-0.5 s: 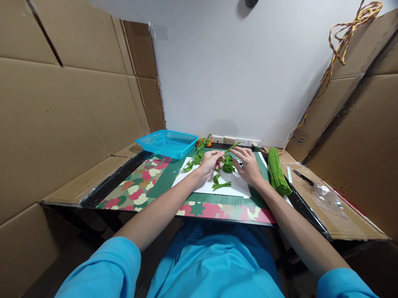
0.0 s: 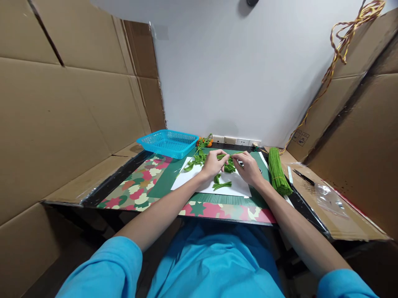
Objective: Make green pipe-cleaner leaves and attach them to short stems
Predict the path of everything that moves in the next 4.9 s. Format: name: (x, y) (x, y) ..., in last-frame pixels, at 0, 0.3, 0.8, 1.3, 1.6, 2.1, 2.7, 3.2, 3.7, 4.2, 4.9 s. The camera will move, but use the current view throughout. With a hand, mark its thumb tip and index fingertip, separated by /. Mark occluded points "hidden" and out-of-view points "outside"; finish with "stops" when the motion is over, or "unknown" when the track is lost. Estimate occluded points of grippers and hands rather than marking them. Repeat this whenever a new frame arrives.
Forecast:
green pipe-cleaner leaf with short stem: (228, 156) (228, 157) (230, 156) (232, 158) (231, 159) (230, 157) (231, 157) (231, 158) (233, 158) (235, 162) (232, 158)
left hand: (232, 154)/(228, 159) (233, 155)/(229, 159) (234, 155)/(230, 159) (236, 158)/(232, 161) (236, 160)/(234, 163) (235, 157)/(231, 160) (236, 158)/(232, 160) (234, 160)/(232, 162) (232, 161)/(233, 166) (231, 163)/(234, 166) (235, 159)/(232, 163)
right hand: (234, 160)/(229, 160) (236, 161)/(229, 160) (235, 159)/(232, 160) (234, 163)/(234, 162) (234, 164)/(233, 162) (235, 161)/(231, 158) (235, 158)/(230, 159) (235, 160)/(229, 161) (232, 159)/(234, 164) (234, 160)/(236, 164) (235, 158)/(231, 160)

